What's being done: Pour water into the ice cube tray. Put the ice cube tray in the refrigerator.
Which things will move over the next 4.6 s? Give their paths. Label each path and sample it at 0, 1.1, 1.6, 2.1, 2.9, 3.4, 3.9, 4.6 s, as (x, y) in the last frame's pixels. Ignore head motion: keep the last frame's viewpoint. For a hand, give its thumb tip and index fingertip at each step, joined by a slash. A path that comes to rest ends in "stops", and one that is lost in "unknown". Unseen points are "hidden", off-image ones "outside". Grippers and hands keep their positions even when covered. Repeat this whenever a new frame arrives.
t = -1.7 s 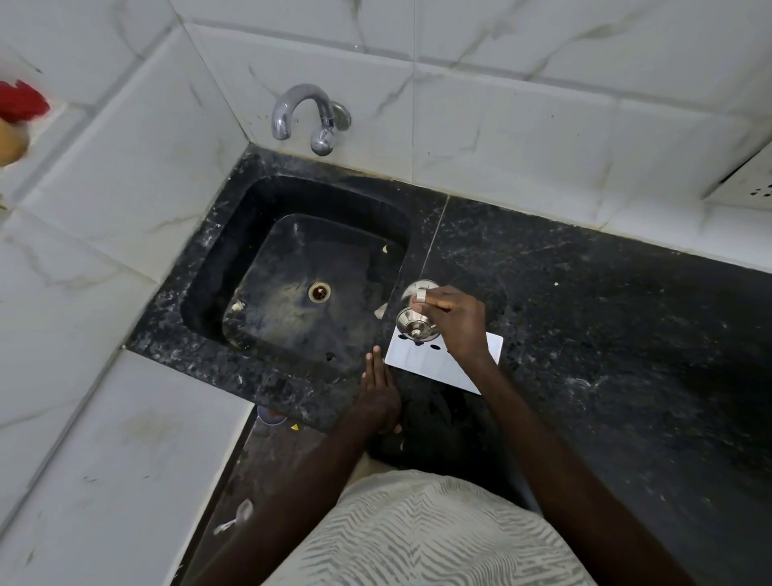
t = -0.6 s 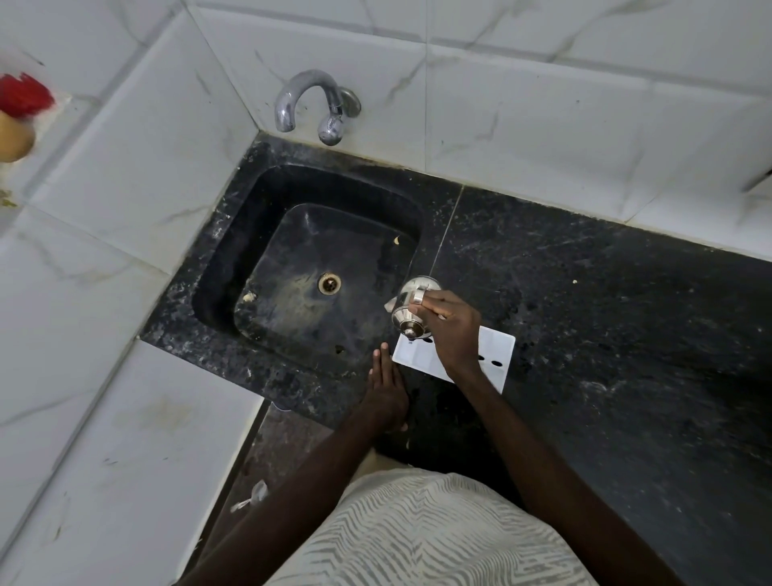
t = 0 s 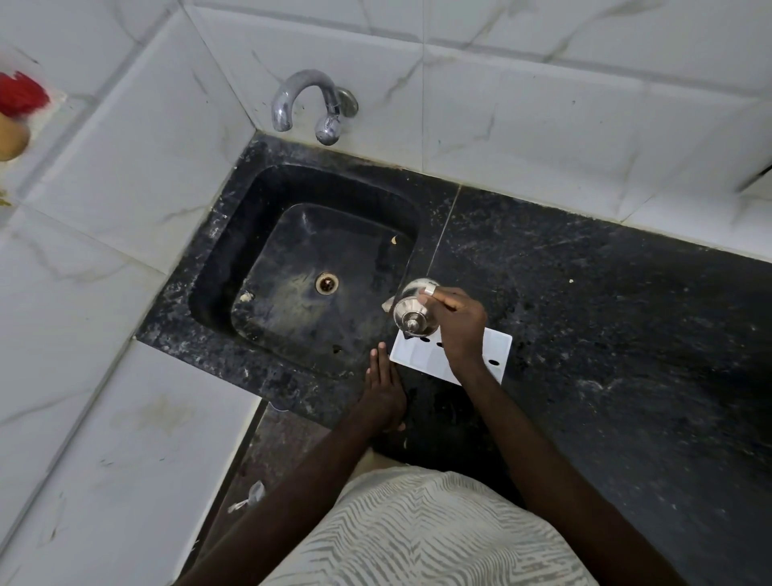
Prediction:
small steel jug with lid: (415, 309) (468, 277) stops
white ice cube tray: (440, 358) (440, 358) (440, 358) (440, 358) (446, 374) (440, 398) (436, 388) (444, 383)
left hand: (402, 424)/(384, 357) (400, 424)/(382, 357) (400, 423)/(384, 356) (409, 409)/(381, 355) (388, 356)/(391, 342) (388, 364)/(393, 364) (378, 340)/(380, 355) (366, 316)/(371, 336)
right hand: (425, 300)/(428, 294) (481, 250)/(479, 256) (495, 249)/(491, 254) (515, 367)/(523, 356) (498, 389)/(502, 368) (501, 405)/(498, 383) (489, 381)/(498, 368) (523, 339)/(514, 331)

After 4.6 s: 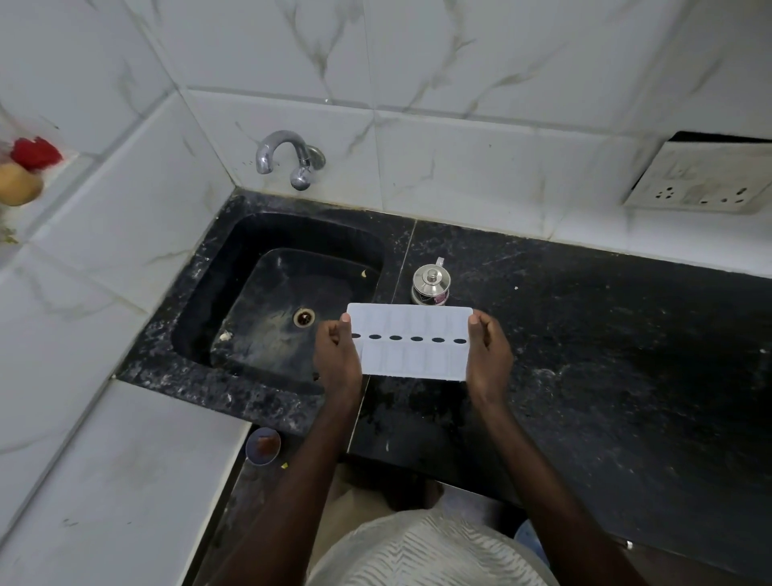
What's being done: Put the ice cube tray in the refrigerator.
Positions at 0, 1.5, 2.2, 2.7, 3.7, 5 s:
white ice cube tray: (409, 341) (387, 340) (266, 463) outside outside outside
left hand: (343, 316)/(348, 334) (311, 318)/(323, 316) (159, 483)/(175, 473) outside outside outside
right hand: (474, 320)/(467, 316) (459, 317)/(459, 306) (323, 426)/(323, 414) (193, 527)/(197, 514) outside outside

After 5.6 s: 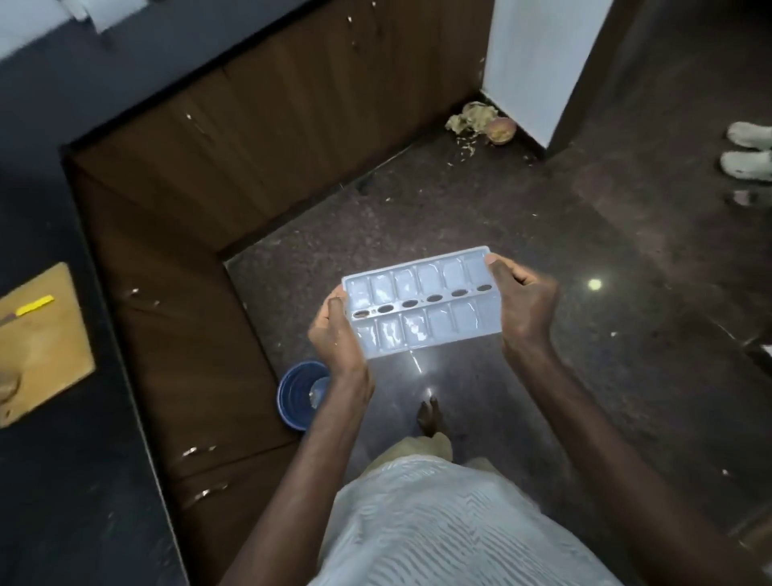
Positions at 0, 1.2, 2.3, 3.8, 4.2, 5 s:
white ice cube tray: (422, 302) (560, 82) outside outside outside outside
left hand: (343, 301)/(352, 288) (500, 94)/(492, 95) outside outside outside outside
right hand: (490, 260)/(489, 255) (609, 25)/(596, 30) outside outside outside outside

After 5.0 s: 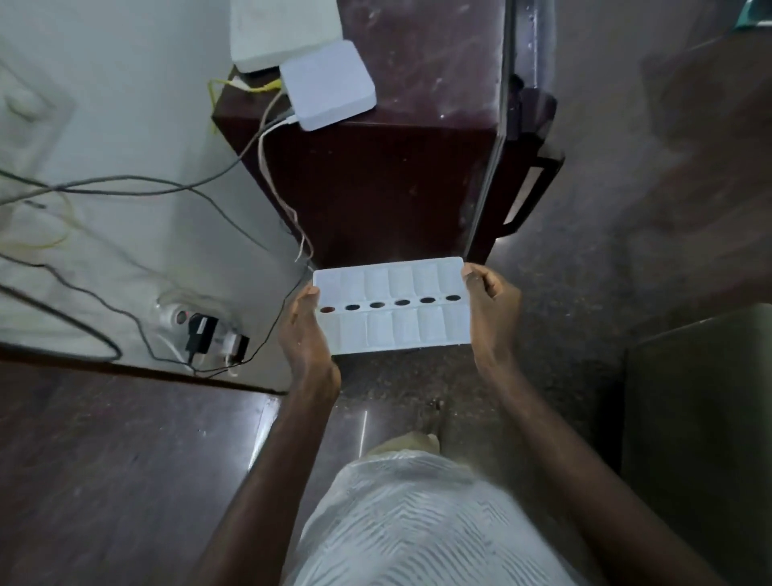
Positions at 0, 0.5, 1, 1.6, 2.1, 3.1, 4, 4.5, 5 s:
white ice cube tray: (391, 304) (521, 236) (692, 165) (747, 99) (771, 56) outside (724, 66) (698, 76) (696, 90)
maroon refrigerator door: (519, 157) (519, 157) (519, 157) (519, 157) (519, 157) (519, 157) (519, 157) (519, 157) (507, 133)
left hand: (317, 292)/(324, 285) (455, 210)/(452, 209) (627, 145)/(615, 150) (692, 83)/(693, 82) (728, 48)/(722, 49) outside (733, 87)/(701, 97) (712, 94)/(682, 108) (711, 109)/(683, 120)
right hand: (469, 271)/(458, 268) (603, 208)/(595, 208) outside/(764, 134) outside outside outside (704, 5)/(679, 20) (653, 1)/outside (579, 50)/(545, 9)

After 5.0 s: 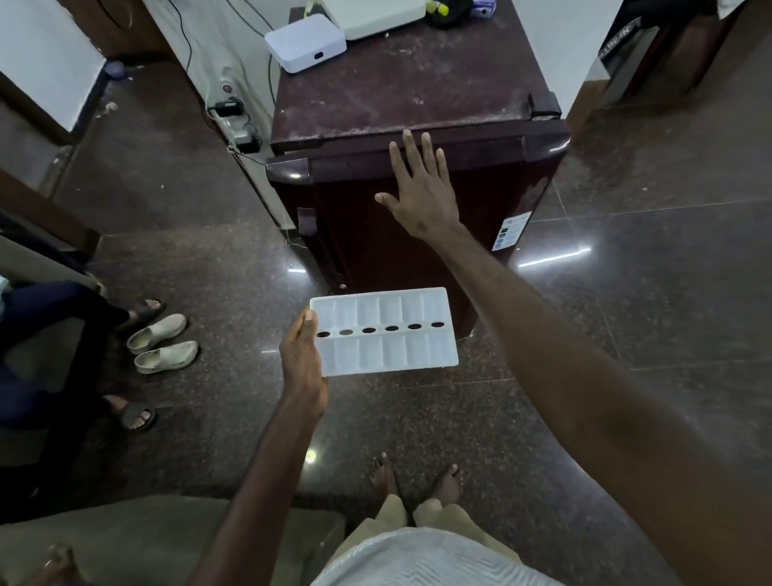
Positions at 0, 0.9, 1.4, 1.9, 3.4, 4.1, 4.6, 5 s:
white ice cube tray: (382, 331) (358, 319) (339, 319) (333, 330) (409, 351) (410, 307) (407, 262) (410, 245)
maroon refrigerator door: (404, 236) (405, 225) (402, 227) (412, 249) (527, 328) (562, 327) (592, 319) (592, 319)
left hand: (313, 311)/(328, 308) (288, 293)/(304, 290) (262, 286)/(280, 281) (249, 301)/(267, 294) (322, 316)/(339, 311) (340, 276)/(348, 272) (347, 239)/(355, 240) (363, 224)/(369, 229)
right hand: (381, 195)/(399, 144) (365, 177)/(396, 133) (366, 172)/(392, 133) (382, 197)/(396, 163) (517, 268)/(520, 243) (552, 270)/(562, 239) (488, 267)/(481, 299) (475, 251)/(464, 272)

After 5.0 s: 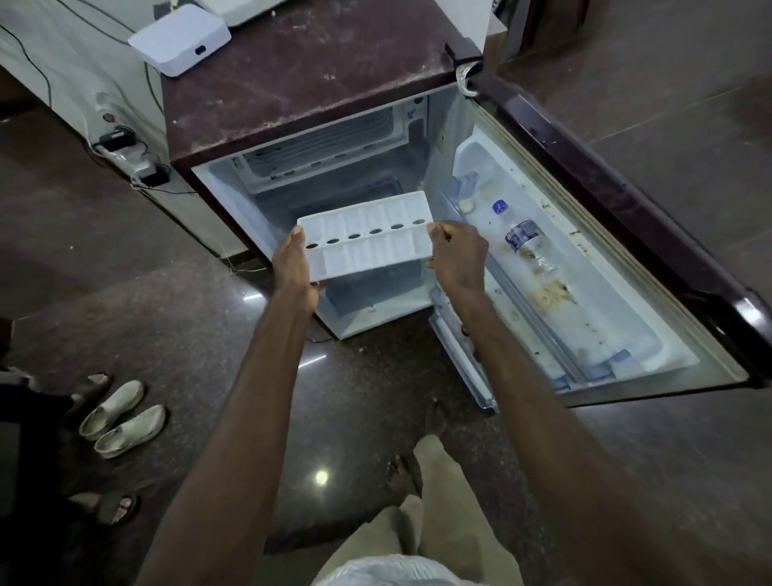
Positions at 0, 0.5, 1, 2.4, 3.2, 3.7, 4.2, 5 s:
white ice cube tray: (365, 236) (359, 211) (343, 160) (334, 142) (343, 149) stops
maroon refrigerator door: (573, 266) (573, 266) (573, 266) (573, 266) (573, 266) (544, 287) (485, 259) (390, 268)
left hand: (306, 226)/(315, 230) (304, 231)/(312, 223) (298, 198)/(291, 184) (298, 162)/(283, 153) (459, 202)/(431, 168) (598, 281)/(566, 240) (590, 315)/(513, 240) (369, 263)/(320, 216)
right hand: (437, 224)/(432, 249) (413, 210)/(404, 214) (390, 152)/(385, 159) (371, 143)/(373, 118) (534, 162)/(541, 121) (556, 179)/(546, 146) (509, 185)/(501, 157) (344, 201)/(342, 153)

